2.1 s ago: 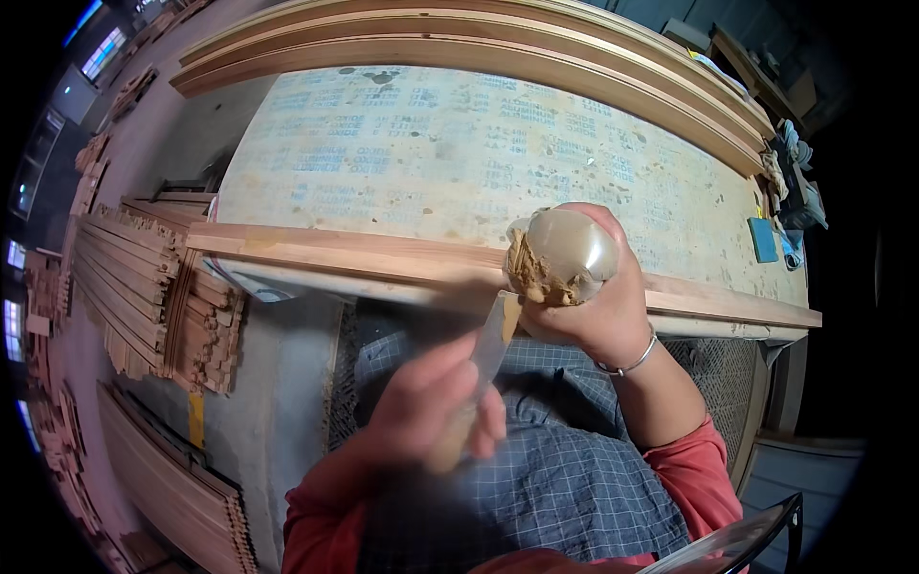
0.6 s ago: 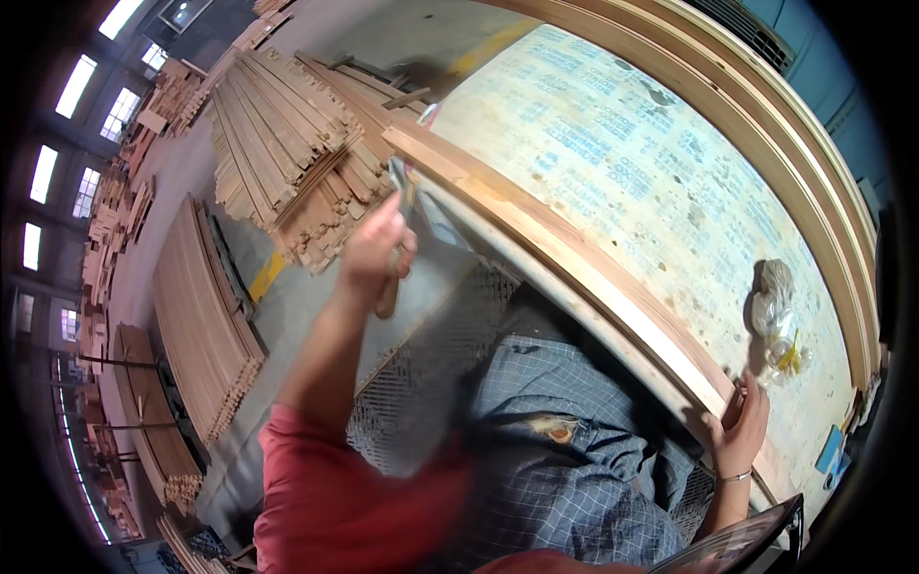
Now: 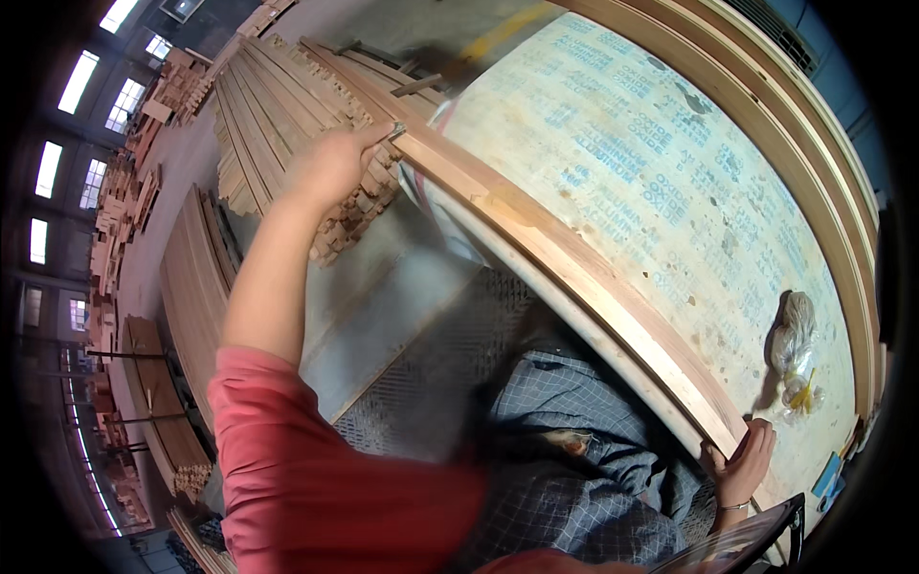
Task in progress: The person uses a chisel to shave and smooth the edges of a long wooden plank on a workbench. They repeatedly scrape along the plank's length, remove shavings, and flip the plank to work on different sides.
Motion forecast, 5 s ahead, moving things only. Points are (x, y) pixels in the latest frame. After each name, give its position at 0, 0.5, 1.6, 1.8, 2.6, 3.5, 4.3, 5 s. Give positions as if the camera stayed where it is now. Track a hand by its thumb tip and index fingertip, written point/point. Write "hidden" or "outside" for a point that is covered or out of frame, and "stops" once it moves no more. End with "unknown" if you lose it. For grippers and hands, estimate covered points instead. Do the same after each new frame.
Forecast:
putty knife with wooden handle: (376, 139) (374, 148) (408, 154) (437, 172) (586, 283) (584, 370) (564, 280) (511, 228)
long grooved wooden plank: (603, 290) (601, 290) (614, 301) (616, 303) (639, 335) (678, 375) (665, 354) (652, 342)
left hand: (374, 146)/(386, 130) (362, 148)/(375, 137) (411, 171)/(418, 152) (444, 186)/(454, 162) (550, 308)/(589, 275) (570, 392)/(590, 352) (554, 303)/(568, 259) (504, 247)/(506, 214)
right hand: (707, 444)/(750, 425) (707, 446)/(750, 427) (708, 443)/(749, 424) (707, 443)/(749, 424) (706, 444)/(747, 421) (707, 464)/(765, 421) (713, 450)/(752, 434) (715, 448)/(755, 432)

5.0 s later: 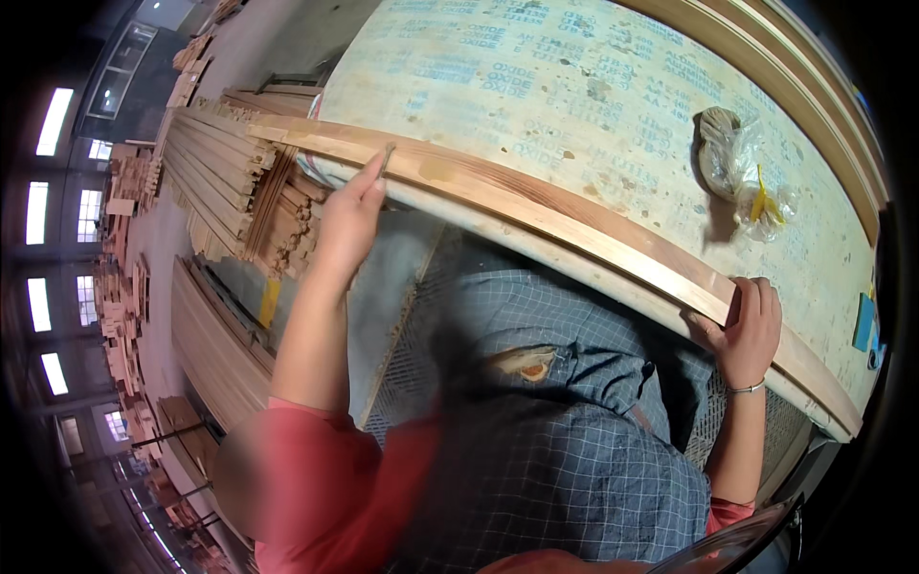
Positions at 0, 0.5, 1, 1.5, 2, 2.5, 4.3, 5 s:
putty knife with wooden handle: (383, 166) (491, 260) (520, 282) (518, 299) (559, 301) (779, 347) (616, 268) (560, 265)
long grooved wooden plank: (574, 222) (609, 241) (658, 252) (688, 267) (730, 295) (761, 304) (759, 307) (676, 267)
left hand: (379, 183)/(378, 158) (481, 294)/(495, 240) (520, 299)/(527, 255) (527, 311)/(522, 261) (567, 315)/(565, 267) (761, 359)/(788, 359) (627, 281)/(633, 221) (563, 284)/(561, 223)
right hand: (699, 315)/(740, 283) (733, 354)/(773, 295) (703, 308)/(745, 288) (683, 337)/(725, 288) (760, 349)/(796, 322) (713, 293)/(742, 262) (714, 308)/(745, 292) (775, 355)/(798, 342)

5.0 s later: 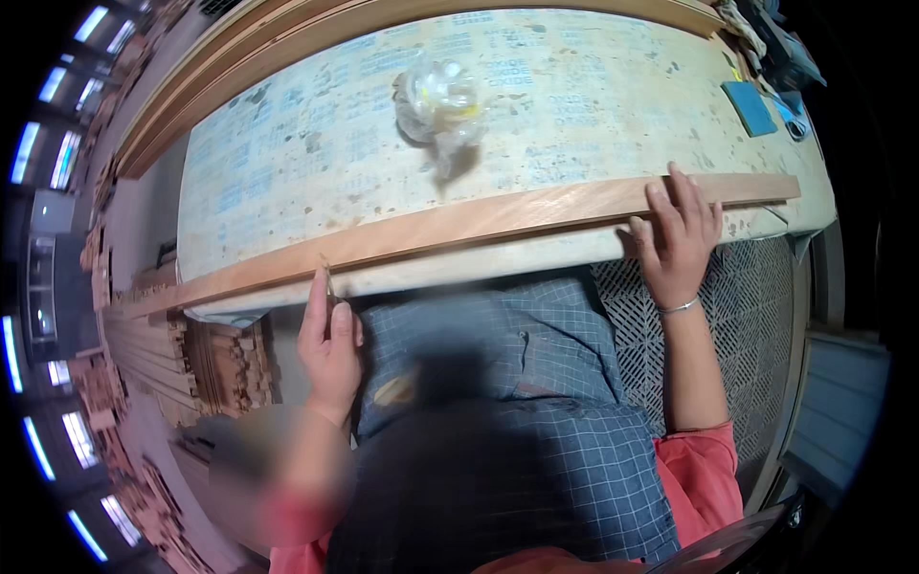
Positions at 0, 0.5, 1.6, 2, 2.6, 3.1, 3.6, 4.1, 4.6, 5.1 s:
putty knife with wooden handle: (332, 296) (350, 315) (255, 350) (250, 351) (258, 349) (270, 346) (294, 336) (292, 328) (226, 335) (226, 315)
long grooved wooden plank: (452, 225) (388, 239) (338, 284) (346, 281) (426, 258) (373, 273) (369, 266) (372, 260) (390, 250) (363, 265)
left hand: (341, 308)/(316, 266) (349, 328)/(330, 294) (246, 349)/(229, 332) (242, 350)/(224, 333) (242, 336)/(214, 326) (276, 340)/(239, 327) (300, 333)/(264, 324) (306, 331)/(270, 315) (228, 348)/(212, 325) (223, 329)/(220, 306)
right hand: (634, 219)/(650, 186) (571, 218)/(571, 188) (573, 251)/(581, 211) (559, 259)/(575, 216) (555, 262)/(553, 232) (550, 272)/(551, 243) (574, 257)/(577, 224) (588, 256)/(589, 195) (643, 228)/(658, 162) (528, 259)/(510, 186)

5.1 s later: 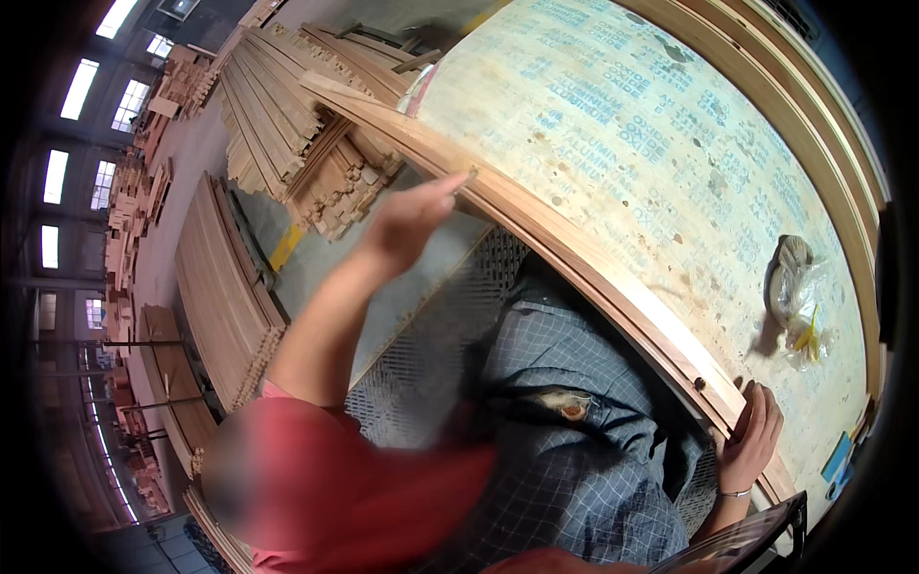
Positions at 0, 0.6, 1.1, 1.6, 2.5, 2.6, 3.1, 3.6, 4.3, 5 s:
putty knife with wooden handle: (459, 187) (388, 136) (398, 141) (420, 164) (479, 166) (405, 171) (353, 129) (431, 145) (350, 156) (442, 148)
long grooved wooden plank: (610, 281) (602, 273) (605, 275) (604, 272) (607, 267) (612, 273) (624, 291) (623, 300) stops
left hand: (444, 199)/(456, 169) (388, 141)/(391, 125) (400, 152)/(407, 129) (418, 175)/(426, 141) (494, 158)/(497, 129) (414, 156)/(419, 130) (356, 127)/(360, 111) (420, 175)/(427, 145) (356, 129)/(360, 112) (434, 168)/(440, 136)
right hand: (714, 424)/(761, 385) (714, 423)/(761, 384) (712, 423)/(761, 383) (717, 423)/(759, 384) (723, 433)/(756, 400) (728, 439)/(767, 413) (753, 470)/(780, 458) (743, 463)/(778, 440) stops

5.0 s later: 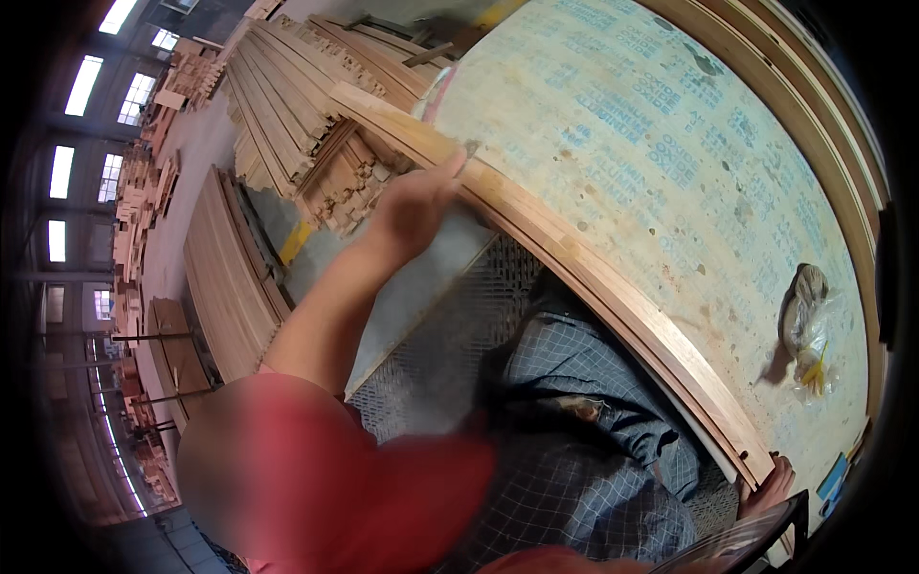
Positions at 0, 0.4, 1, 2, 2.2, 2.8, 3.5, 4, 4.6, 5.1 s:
putty knife with wooden handle: (461, 162) (445, 197) (423, 198) (364, 193) (353, 173) (331, 202) (663, 129) (677, 115) stops
long grooved wooden plank: (639, 313) (640, 310) (636, 305) (630, 314) (624, 322) (617, 322) (644, 342) (640, 288) (556, 273) (484, 274)
left hand: (452, 184)/(459, 150) (459, 186)/(467, 162) (439, 185)/(442, 164) (377, 159)/(390, 145) (377, 144)/(402, 144) (333, 167)/(352, 148) (668, 151)/(687, 132) (609, 397)/(615, 389) (579, 348)/(602, 341) (456, 289)/(489, 280)
right hand: (747, 475)/(779, 456) (746, 472)/(780, 453) (745, 470)/(780, 450) (761, 475)/(777, 464) (757, 476)/(778, 468) (754, 474)/(774, 473) (742, 466)/(777, 450) (741, 468)/(778, 449) (660, 481)/(674, 464) (714, 506)/(716, 499)

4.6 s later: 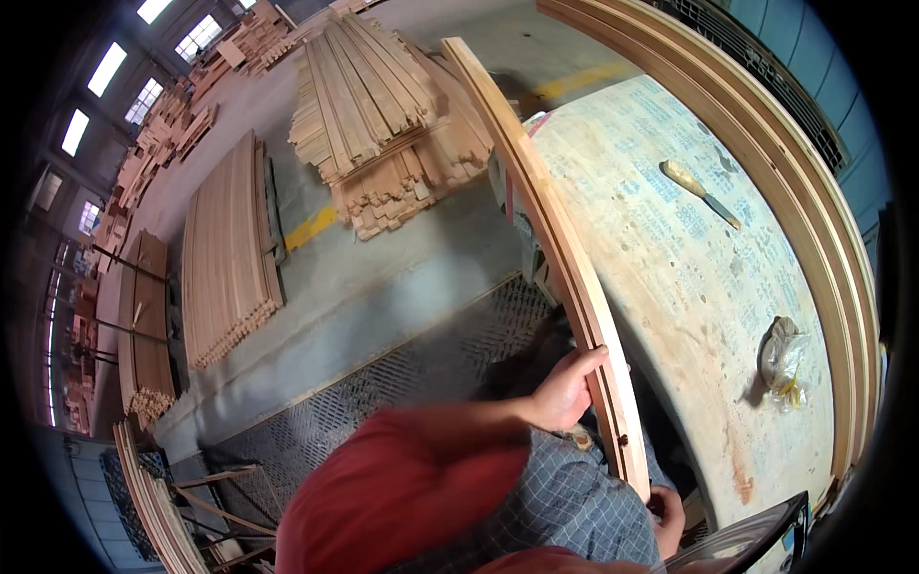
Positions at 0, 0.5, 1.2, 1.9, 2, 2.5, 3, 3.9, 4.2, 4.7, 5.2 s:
long grooved wooden plank: (584, 294) (523, 284) (450, 241) (419, 222) (414, 207) (330, 158) (277, 89) (313, 88) (324, 91) (372, 64) (372, 64)
left hand: (600, 350)/(617, 351) (504, 282)/(531, 284) (442, 235)/(461, 231) (426, 209)/(439, 210) (445, 232)/(462, 230) (428, 277)/(435, 281) (311, 202)/(320, 206) (330, 206)/(342, 213) (336, 192)/(344, 196) (469, 331)/(468, 336) (466, 334)/(461, 340)
right hand: (639, 506)/(652, 495) (679, 550)/(678, 548) (604, 434)/(621, 431) (579, 410)/(579, 411) (558, 385)/(556, 386) (606, 348)/(612, 309) (687, 344)/(704, 317) (696, 347)/(711, 321) (701, 352)/(716, 325) (685, 352)/(695, 311) (768, 291)/(787, 262)

